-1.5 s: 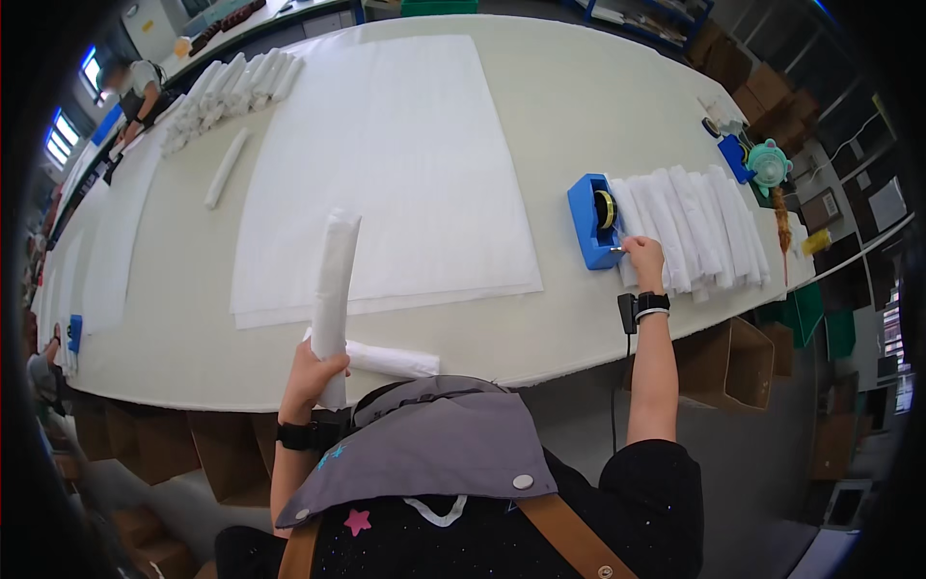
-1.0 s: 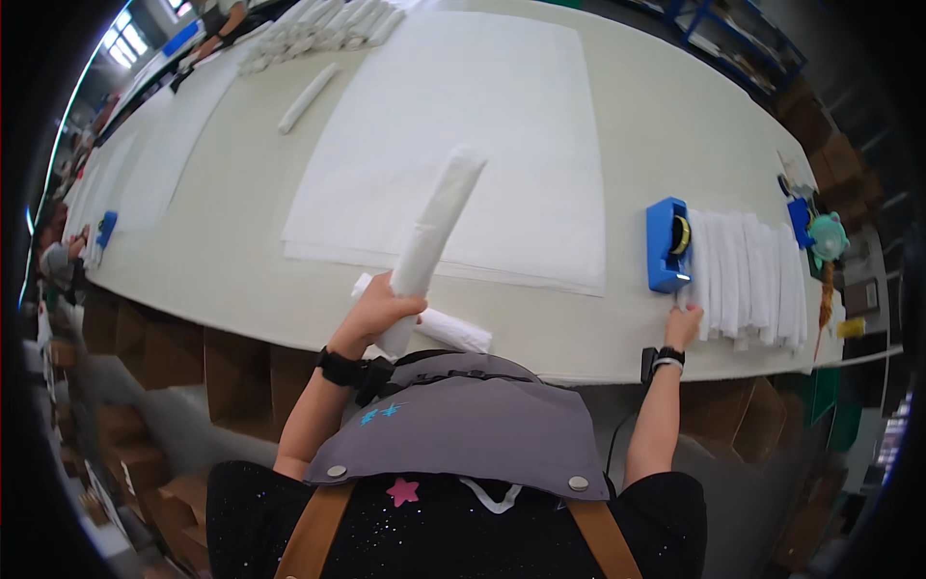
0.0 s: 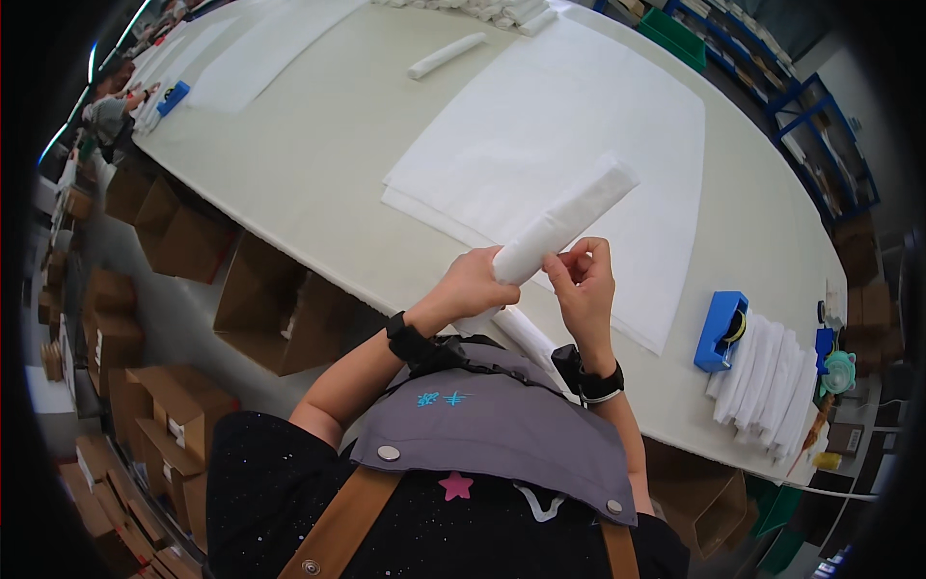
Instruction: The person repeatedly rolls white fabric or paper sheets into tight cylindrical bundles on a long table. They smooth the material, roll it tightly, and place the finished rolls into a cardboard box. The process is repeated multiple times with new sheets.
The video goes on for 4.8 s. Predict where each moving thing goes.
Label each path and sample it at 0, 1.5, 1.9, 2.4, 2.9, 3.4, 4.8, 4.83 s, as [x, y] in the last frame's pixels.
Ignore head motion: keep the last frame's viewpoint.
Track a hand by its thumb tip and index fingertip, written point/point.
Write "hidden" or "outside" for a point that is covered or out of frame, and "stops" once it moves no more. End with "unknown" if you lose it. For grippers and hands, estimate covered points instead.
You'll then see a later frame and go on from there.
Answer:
wrapped white roll: [561, 224] [583, 290] [556, 333] [705, 338] [799, 417] [799, 417] hidden hidden
thin white sheet: [564, 152] [564, 152] [564, 152] [564, 152] [564, 152] [564, 152] [564, 171] [563, 173]
left hand: [513, 294]/[515, 275] [494, 323]/[506, 303] [482, 320]/[506, 305] [581, 279]/[586, 256] [561, 305]/[559, 291] [490, 284]/[488, 271] [512, 249]/[524, 239] [512, 252]/[525, 243]
right hand: [546, 256]/[569, 254] [654, 258]/[659, 262] [691, 365]/[706, 365] [702, 394]/[727, 379] [813, 418]/[820, 424] [695, 374]/[695, 369] [542, 228]/[551, 232] [541, 228]/[551, 232]

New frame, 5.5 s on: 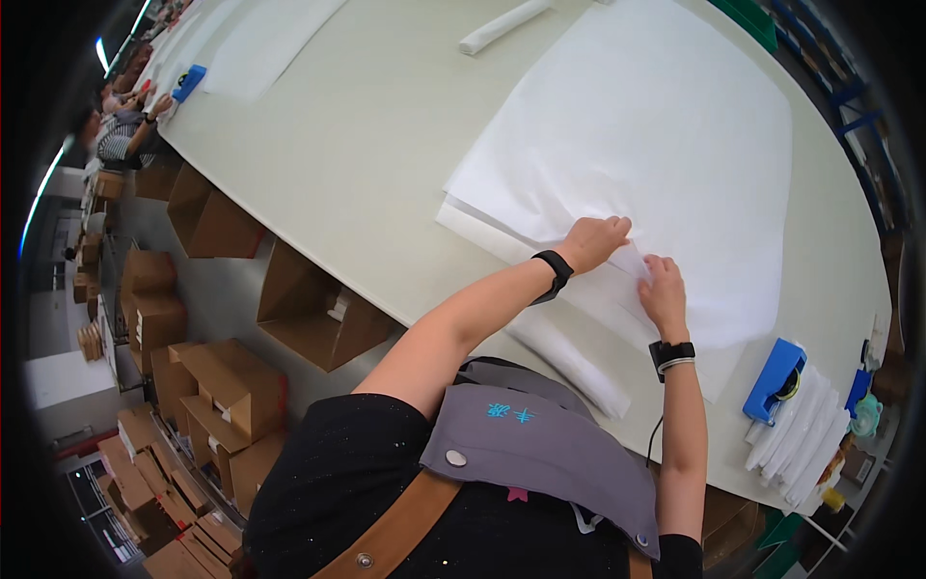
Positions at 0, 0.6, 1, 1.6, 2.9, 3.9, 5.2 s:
thin white sheet: [644, 159] [657, 168] [666, 168] [658, 169] [675, 153] [657, 145] [626, 192]
left hand: [624, 247]/[616, 234] [515, 198]/[524, 189] [508, 186]/[518, 180] [504, 187]/[533, 161] [559, 113]/[568, 115] [539, 98]/[541, 95] [506, 126]/[514, 126]
right hand: [648, 282]/[653, 265] [718, 352]/[718, 341] [697, 331]/[702, 318] [714, 365]/[726, 332] [760, 282]/[758, 269] [760, 257]/[758, 250] [743, 290]/[744, 280]

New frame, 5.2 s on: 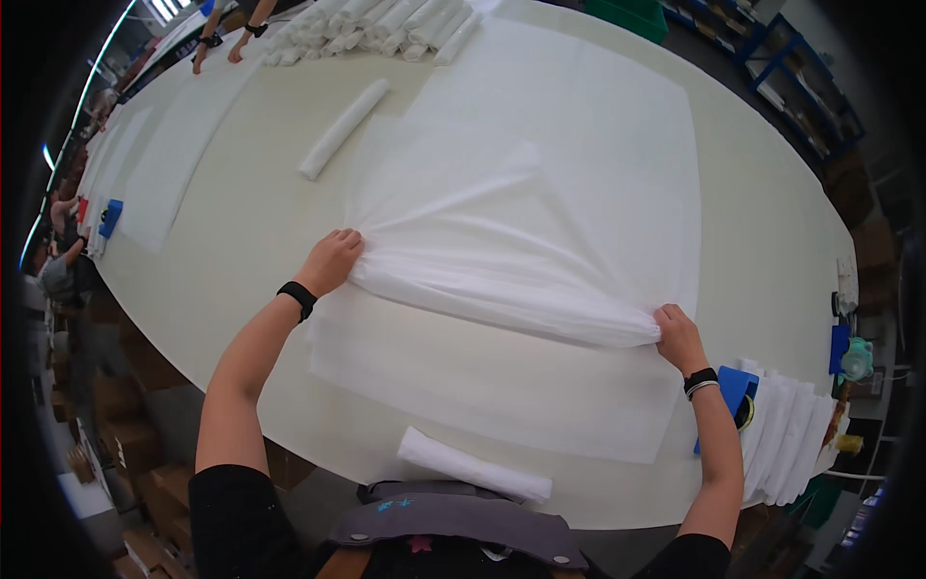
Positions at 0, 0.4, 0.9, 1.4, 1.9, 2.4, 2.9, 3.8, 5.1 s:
thin white sheet: [506, 268] [494, 366] [497, 350] [484, 359] [484, 368] [479, 371] [517, 365] [545, 360] [552, 387]
left hand: [352, 254]/[359, 250] [343, 363]/[348, 340] [372, 330]/[359, 310] [320, 311]/[328, 314] [360, 340]/[348, 335] [335, 331]/[336, 319] [421, 348]/[427, 316] [482, 391]/[522, 384] [519, 424]/[532, 368]
right hand: [661, 333]/[659, 322] [655, 428]/[650, 416] [542, 388]/[567, 329] [421, 381]/[440, 305] [418, 374]/[451, 302] [414, 371]/[447, 304] [425, 379]/[441, 320] [535, 268]/[567, 248] [579, 422]/[609, 361]

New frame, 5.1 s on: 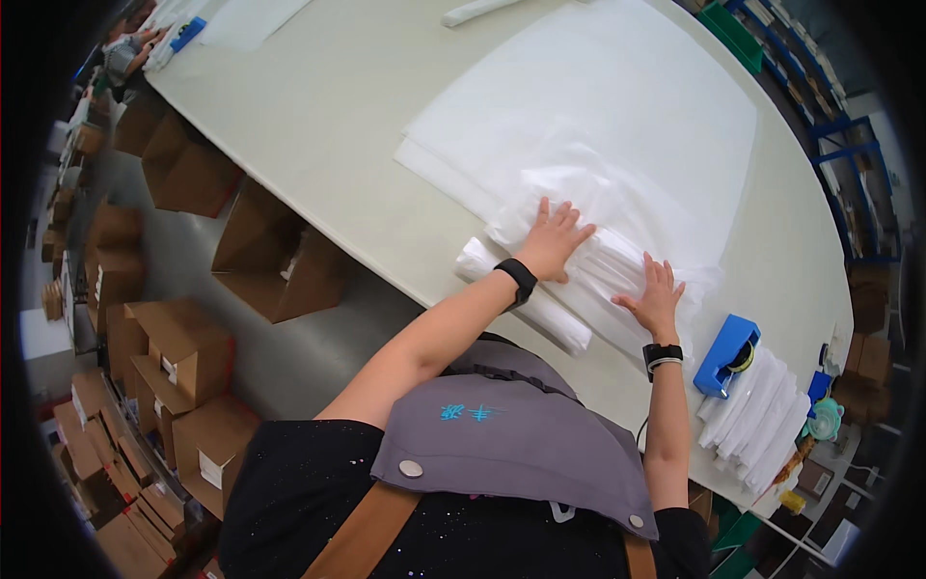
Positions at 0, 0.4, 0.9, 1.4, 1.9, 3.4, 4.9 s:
thin white sheet: [600, 253] [604, 246] [611, 244] [609, 250] [609, 248] [573, 203] [563, 220]
left hand: [562, 279]/[592, 225] [557, 278]/[586, 225] [554, 276]/[581, 228] [556, 275]/[583, 228] [555, 273]/[581, 226] [590, 252]/[603, 249] [542, 278]/[591, 248]
right hand: [612, 300]/[650, 253] [608, 303]/[636, 265] [644, 256]/[659, 246] [669, 329]/[676, 321] [661, 338]/[656, 336] [596, 263]/[598, 229] [557, 209]/[551, 181]

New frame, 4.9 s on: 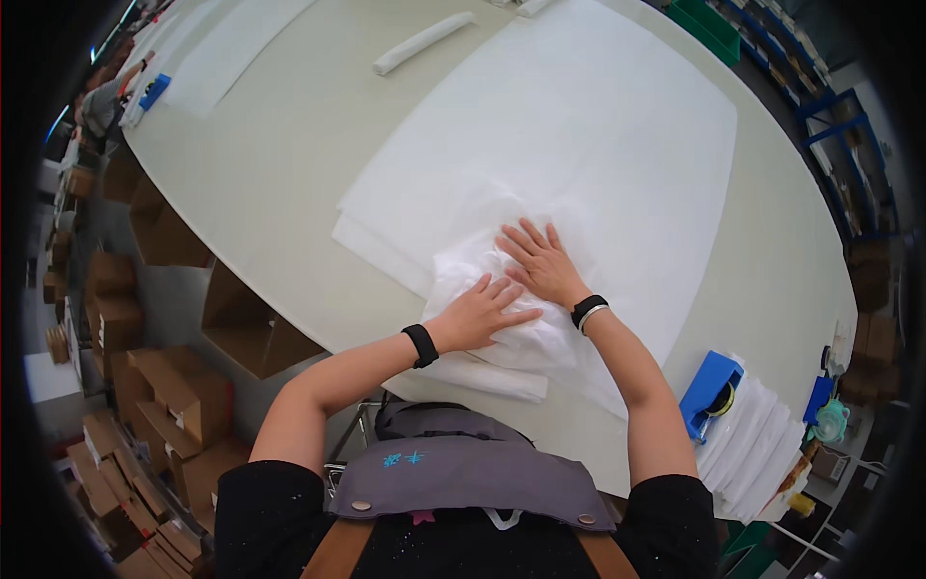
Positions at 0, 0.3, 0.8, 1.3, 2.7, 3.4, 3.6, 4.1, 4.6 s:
left hand: [494, 344]/[542, 313] [494, 338]/[543, 310] [496, 344]/[515, 319] [487, 203]/[497, 187] [599, 232]/[596, 214] [539, 263]/[560, 243] [520, 240]/[539, 206] [506, 350]/[540, 316] [490, 305]/[521, 298]
right hand: [508, 269]/[501, 238] [542, 241]/[551, 208] [497, 301]/[496, 263] [501, 299]/[505, 259] [499, 296]/[506, 258] [498, 296]/[504, 260] [497, 297]/[502, 258] [502, 294]/[504, 258] [528, 285]/[521, 254]

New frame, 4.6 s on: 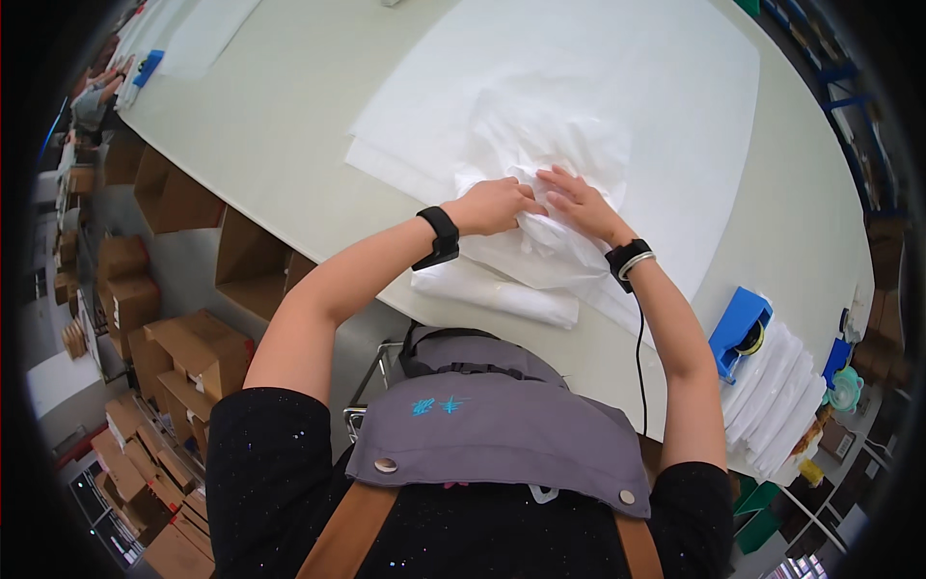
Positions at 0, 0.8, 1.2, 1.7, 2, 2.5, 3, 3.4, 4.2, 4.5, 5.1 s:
thin white sheet: [543, 195] [536, 176] [537, 166] [537, 176] [533, 175] [540, 193] [542, 194] [536, 186] [531, 191] [530, 193] [521, 192]
left hand: [510, 225]/[542, 216] [515, 237]/[533, 199] [505, 214]/[510, 196] [486, 185]/[481, 180] [515, 181]/[507, 158] [538, 229]/[545, 188] [492, 200]/[511, 178] [479, 184]/[483, 170] [462, 177]/[450, 164] [557, 228]/[568, 183] [553, 217]/[551, 189]
right hand: [548, 202]/[538, 171] [558, 230]/[541, 210] [554, 215]/[546, 203] [556, 209]/[552, 202] [556, 206]/[555, 203] [570, 236]/[574, 198] [583, 222]/[578, 196] [597, 205]/[592, 196] [597, 205]/[591, 199] [595, 195]/[590, 194] [572, 208]/[582, 185]

